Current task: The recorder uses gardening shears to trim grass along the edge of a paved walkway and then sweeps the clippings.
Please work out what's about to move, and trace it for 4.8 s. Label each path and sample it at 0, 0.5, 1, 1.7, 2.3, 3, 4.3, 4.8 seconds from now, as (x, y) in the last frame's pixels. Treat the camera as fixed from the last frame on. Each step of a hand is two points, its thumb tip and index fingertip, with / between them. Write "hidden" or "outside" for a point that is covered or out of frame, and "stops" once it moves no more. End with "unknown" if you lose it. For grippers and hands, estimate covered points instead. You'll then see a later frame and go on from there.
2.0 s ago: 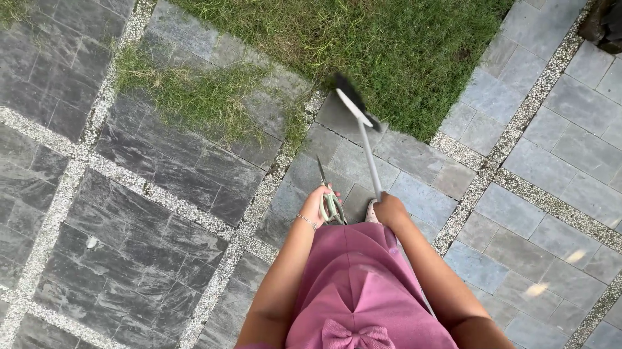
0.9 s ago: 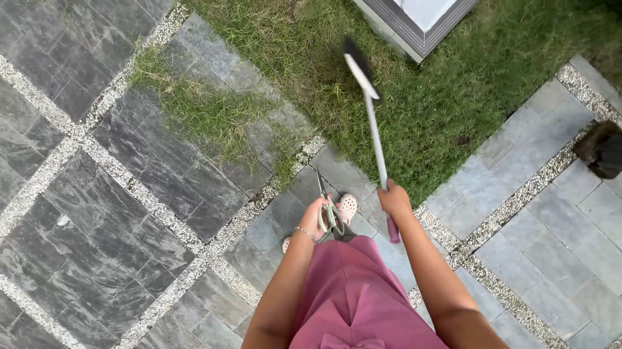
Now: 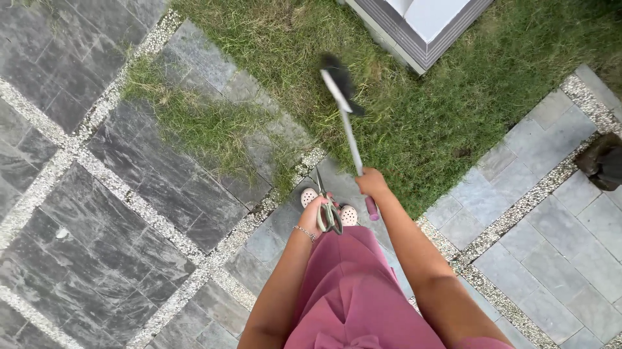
white broom with black bristles: (349, 131) (381, 108) (371, 71) (351, 59) (320, 88) (265, 151) (281, 158) (290, 173)
pale green gardening shears: (326, 206) (322, 183) (338, 160) (330, 161) (321, 171) (285, 200) (279, 214) (303, 222)
pile of grass clippings: (204, 121) (204, 121) (204, 121) (204, 121) (204, 121) (204, 121) (171, 147) (194, 161)
left hand: (324, 201)/(331, 195) (322, 175)/(329, 170) (339, 153)/(344, 149) (329, 153)/(334, 149) (318, 167)/(324, 160) (281, 196)/(289, 187) (274, 211)/(283, 201) (298, 220)/(304, 209)
right hand: (360, 178)/(363, 175) (383, 151)/(386, 149) (384, 122)/(386, 117) (368, 107)/(370, 104) (350, 135)/(352, 129) (304, 180)/(307, 176) (323, 203)/(325, 201) (337, 205)/(338, 205)

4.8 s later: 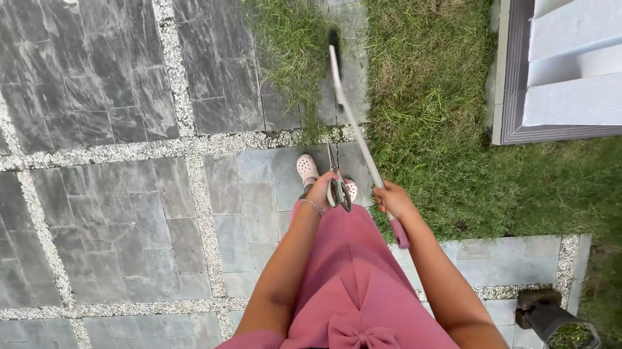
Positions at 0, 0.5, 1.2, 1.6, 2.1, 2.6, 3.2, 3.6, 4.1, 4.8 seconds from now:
white broom with black bristles: (358, 134) (340, 146) (326, 132) (311, 170) (288, 160) (300, 121) (323, 72) (367, 44) (379, 32) outside
pale green gardening shears: (336, 181) (329, 191) (305, 196) (293, 198) (287, 198) (279, 194) (310, 149) (339, 123) (335, 88) (313, 65)
pile of grass clippings: (296, 50) (301, 54) (279, 56) (271, 59) (259, 58) (273, 33) outside outside outside outside
left hand: (336, 177)/(342, 171) (330, 186)/(334, 179) (304, 190)/(311, 183) (291, 193)/(300, 187) (286, 193)/(296, 188) (279, 186)/(290, 180) (310, 141)/(319, 139) (341, 113)/(349, 114) (338, 77)/(345, 84) (318, 56)/(326, 64)
right hand: (375, 191)/(372, 191) (361, 183)/(358, 186) (347, 178)/(344, 177) (327, 196)/(326, 200) (330, 207)/(329, 202) (320, 162)/(324, 158) (351, 129)/(351, 120) (371, 112)/(373, 109) (367, 103)/(369, 101) (344, 70)/(344, 73)

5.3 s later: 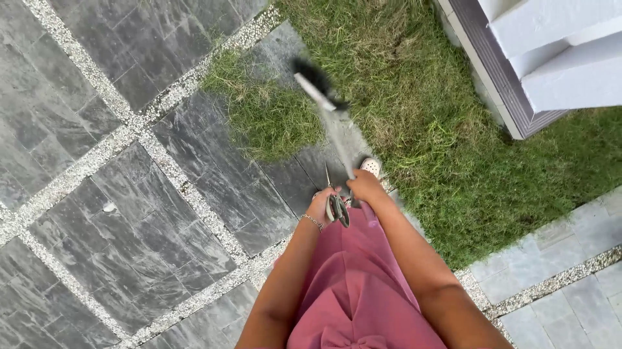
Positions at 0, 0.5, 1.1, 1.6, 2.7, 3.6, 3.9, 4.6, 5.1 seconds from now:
white broom with black bristles: (339, 139) (355, 93) (321, 98) (296, 84) (262, 66) stops
pale green gardening shears: (334, 200) (350, 176) (352, 166) (338, 135) (366, 119) (413, 127) (428, 123) (443, 122) (437, 116)
handful of cut grass: hidden hidden hidden hidden hidden hidden hidden (422, 77) (413, 88)
left hand: (334, 189)/(340, 187) (351, 168)/(355, 164) (350, 160)/(356, 155) (335, 129)/(344, 124) (368, 119)/(368, 115) (425, 99)/(412, 89) (438, 95)/(424, 84) (425, 68)/(421, 65) (414, 94)/(412, 90)
right hand: (351, 180)/(353, 176) (372, 138)/(374, 129) (374, 143)/(370, 123) (353, 124)/(350, 107) (372, 124)/(373, 120) (405, 128)/(411, 135) (418, 122)/(425, 128) (432, 122)/(436, 127) (434, 118)/(427, 123)

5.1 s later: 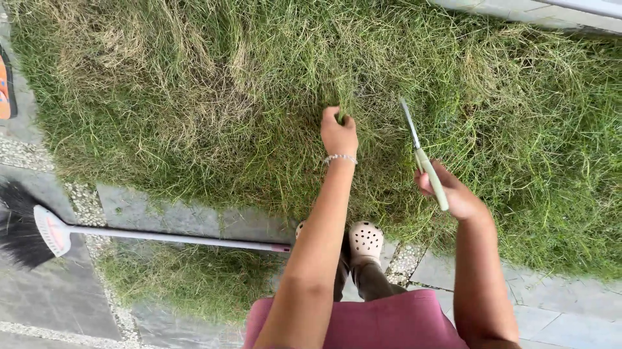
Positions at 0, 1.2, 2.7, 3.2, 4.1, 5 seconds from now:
pale green gardening shears: (421, 155) (417, 145) (462, 170) (428, 150) (379, 128) (410, 147)
handful of cut grass: (339, 109) (343, 143) (377, 90) (369, 117) (349, 148) (319, 104)
left hand: (349, 118)/(342, 113) (348, 146)/(339, 142) (389, 88)/(389, 94) (379, 120)/(354, 120) (361, 155)/(343, 151) (326, 110)/(324, 113)
right hand: (418, 178)/(411, 173) (423, 161)/(440, 155) (482, 189)/(447, 179) (431, 161)/(432, 173) (369, 135)/(384, 133) (408, 160)/(411, 166)

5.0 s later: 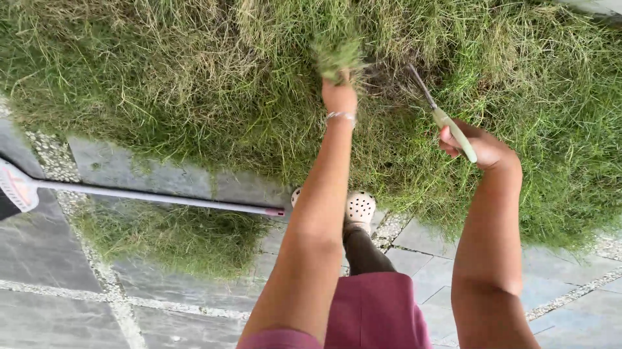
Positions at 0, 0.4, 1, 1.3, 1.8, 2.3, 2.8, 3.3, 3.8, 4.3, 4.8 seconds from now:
pale green gardening shears: (440, 115) (381, 92) (367, 93) (403, 158) (377, 242) (280, 302) (318, 297) (419, 213) (457, 159) (413, 86) (414, 68)
handful of cut grass: (336, 56) (328, 77) (314, 114) (338, 171) (268, 250) (205, 286) hidden hidden hidden hidden hidden
left hand: (345, 64)/(339, 68) (339, 81)/(328, 90) (321, 121)/(328, 125) (348, 175)/(356, 180) (279, 249)/(281, 242) (207, 310)/(209, 305) (247, 275)/(255, 267) (298, 187)/(310, 166) (373, 87)/(333, 65) (394, 44)/(365, 17) (366, 21)/(350, 16)
right hand: (439, 129)/(434, 136) (377, 96)/(390, 120) (361, 108)/(378, 120) (397, 173)/(402, 176) (378, 265)/(384, 258) (289, 322)/(299, 314) (323, 320)/(332, 314) (411, 241)/(414, 236) (446, 182)/(441, 181) (404, 93)/(418, 107) (405, 93)/(414, 95)

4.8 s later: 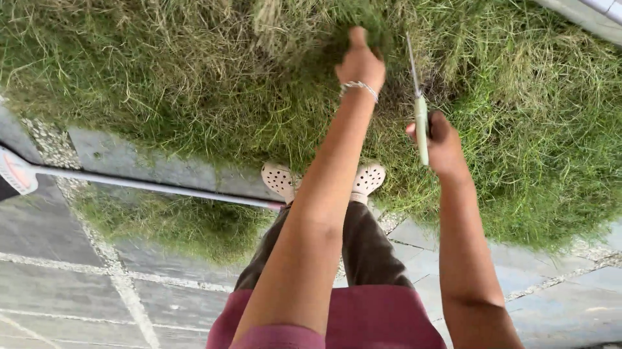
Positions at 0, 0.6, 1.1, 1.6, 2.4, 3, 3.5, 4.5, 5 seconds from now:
pale green gardening shears: (419, 102) (404, 93) (368, 80) (347, 66) (390, 110) (419, 107) (427, 105) (415, 129) (393, 128)
handful of cut grass: hidden hidden hidden hidden (320, 86) (326, 108) (353, 99) (353, 96) (350, 116)
left hand: (375, 45)/(359, 36) (361, 43)/(306, 15) (325, 63)/(325, 61) (335, 91)/(333, 82) (319, 100)/(317, 96) (330, 117)/(332, 118) (373, 111)/(361, 102) (365, 105)/(345, 106) (359, 133)/(337, 118)
right hand: (407, 127)/(417, 128) (395, 118)/(412, 112) (364, 96)/(386, 102) (347, 82)/(374, 83) (381, 125)/(395, 136) (409, 129)/(419, 126) (415, 128)/(430, 125) (410, 150)/(422, 153) (391, 141)/(421, 149)

